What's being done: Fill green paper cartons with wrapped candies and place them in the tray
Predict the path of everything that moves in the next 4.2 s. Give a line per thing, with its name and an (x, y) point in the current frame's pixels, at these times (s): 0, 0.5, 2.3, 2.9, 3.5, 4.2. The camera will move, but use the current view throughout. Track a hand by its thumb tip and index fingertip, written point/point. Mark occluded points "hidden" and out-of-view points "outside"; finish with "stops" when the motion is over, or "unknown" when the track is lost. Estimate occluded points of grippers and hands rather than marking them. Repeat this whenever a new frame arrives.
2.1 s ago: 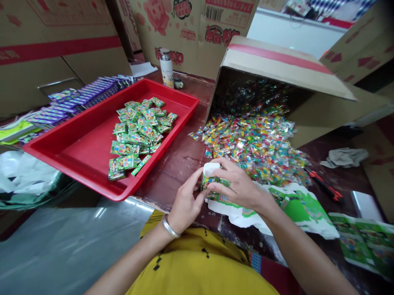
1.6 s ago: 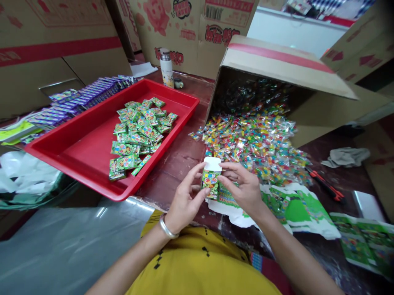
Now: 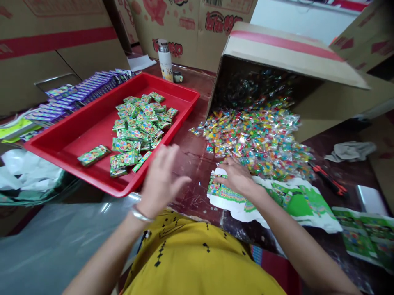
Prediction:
green paper carton: (215, 184) (215, 184) (215, 181) (215, 191) (212, 191) (206, 180)
left hand: (185, 176)/(175, 147) (213, 189)/(211, 183) (215, 180)/(206, 159) (211, 184)/(207, 172) (210, 187)/(213, 171) (202, 180)/(200, 167)
right hand: (216, 178)/(218, 170) (222, 168)/(223, 170) (221, 175)/(221, 166) (220, 176)/(224, 174) (217, 174)/(219, 181) (249, 165)/(237, 162)

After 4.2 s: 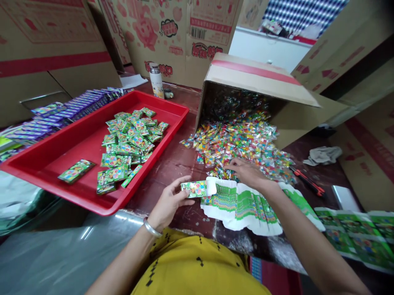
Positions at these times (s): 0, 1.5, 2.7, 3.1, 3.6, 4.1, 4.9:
green paper carton: (197, 189) (207, 191) (107, 148) (88, 167) stops
green paper carton: hidden hidden (207, 195) (207, 195) (204, 199) (201, 203) (203, 197)
left hand: (192, 190)/(191, 177) (210, 197)/(206, 183) (117, 154)/(102, 131) (207, 205)/(200, 178) (206, 200)/(204, 197) (207, 205)/(213, 195) (201, 197)/(200, 185)
right hand: (237, 172)/(226, 171) (212, 184)/(209, 186) (215, 185)/(214, 184) (207, 188)/(209, 180) (213, 176)/(215, 177) (205, 199)/(213, 199) (207, 185)/(207, 186)

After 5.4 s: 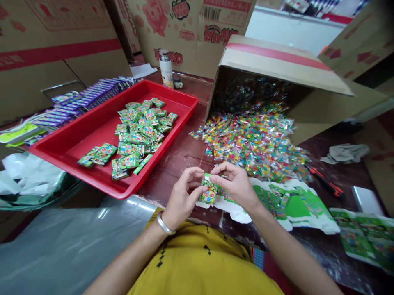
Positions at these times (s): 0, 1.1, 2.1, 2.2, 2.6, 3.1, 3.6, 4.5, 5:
green paper carton: (209, 190) (201, 181) (209, 182) (209, 183) (207, 176) (209, 185) (210, 185) (167, 161) (100, 160)
left hand: (207, 187)/(203, 174) (194, 176)/(188, 167) (209, 187)/(209, 178) (210, 187)/(209, 176) (209, 183)/(203, 165) (211, 185)/(202, 170) (209, 188)/(203, 171) (169, 169)/(166, 156) (209, 197)/(214, 188)
right hand: (211, 177)/(214, 175) (222, 153)/(218, 149) (213, 170)/(205, 168) (210, 171)/(201, 164) (217, 175)/(213, 165) (214, 173)/(216, 167) (210, 175)/(214, 173) (234, 187)/(237, 168) (225, 200)/(229, 179)

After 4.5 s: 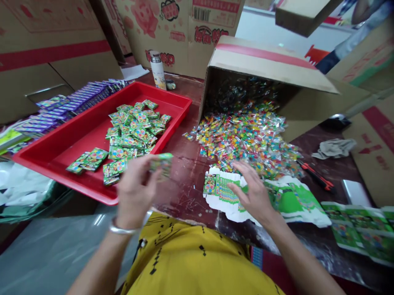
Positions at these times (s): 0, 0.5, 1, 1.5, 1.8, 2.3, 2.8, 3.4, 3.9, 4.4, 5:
green paper carton: (160, 165) (89, 167) stops
green paper carton: (210, 184) (210, 184) (210, 184) (196, 180) (191, 190) (198, 198) (203, 186) (206, 193) (215, 179) (212, 197) (197, 177)
left hand: (161, 173)/(157, 160) (204, 199)/(209, 189) (203, 201)/(207, 191) (200, 199)/(200, 190) (199, 192)/(194, 190) (206, 200)/(211, 185) (204, 184)/(197, 172) (201, 189)/(198, 180) unknown
right hand: (228, 187)/(230, 168) (220, 200)/(224, 180) (205, 168)/(206, 169) (203, 166)/(203, 168) (208, 171)/(208, 173) (206, 194)/(205, 187) (210, 185)/(213, 174) (205, 181)/(208, 177) (201, 179)/(208, 178) (197, 209)/(202, 176) (253, 170)/(255, 163)

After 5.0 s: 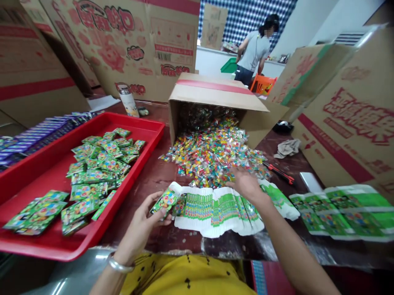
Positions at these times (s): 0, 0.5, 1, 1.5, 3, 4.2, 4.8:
green paper carton: (167, 201) (190, 200) (186, 202) (183, 204) (79, 190) (48, 204) (48, 204)
green paper carton: hidden hidden hidden hidden (179, 206) (175, 222) (178, 211)
left hand: (169, 206)/(165, 195) (190, 211)/(188, 204) unknown
right hand: (226, 180)/(227, 173) (205, 180)/(202, 167) (193, 188)/(185, 186) (191, 196)/(188, 187) (205, 186)/(204, 189) (183, 217)/(178, 203) (185, 211)/(188, 204)

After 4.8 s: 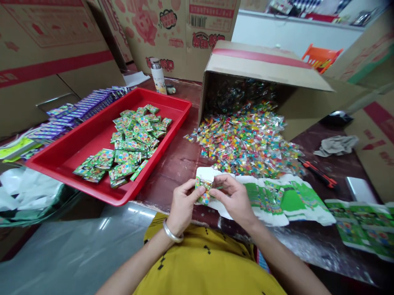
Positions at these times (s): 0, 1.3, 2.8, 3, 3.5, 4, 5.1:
green paper carton: (204, 187) (204, 194) (199, 179) (206, 180) (205, 177) (208, 187) hidden
wrapped candy: hidden hidden (219, 151) (208, 164) hidden hidden hidden
left hand: (206, 188)/(207, 183) (204, 193)/(201, 175) (199, 185)/(198, 181) (206, 187)/(205, 181) (204, 184)/(199, 168) (208, 188)/(200, 173) (152, 162)/(138, 136)
right hand: (211, 189)/(214, 183) (207, 178)/(210, 183) (218, 153)/(218, 150) (211, 156)/(214, 156) (209, 170)/(207, 169) (211, 174)/(214, 172) (215, 168)/(216, 169)

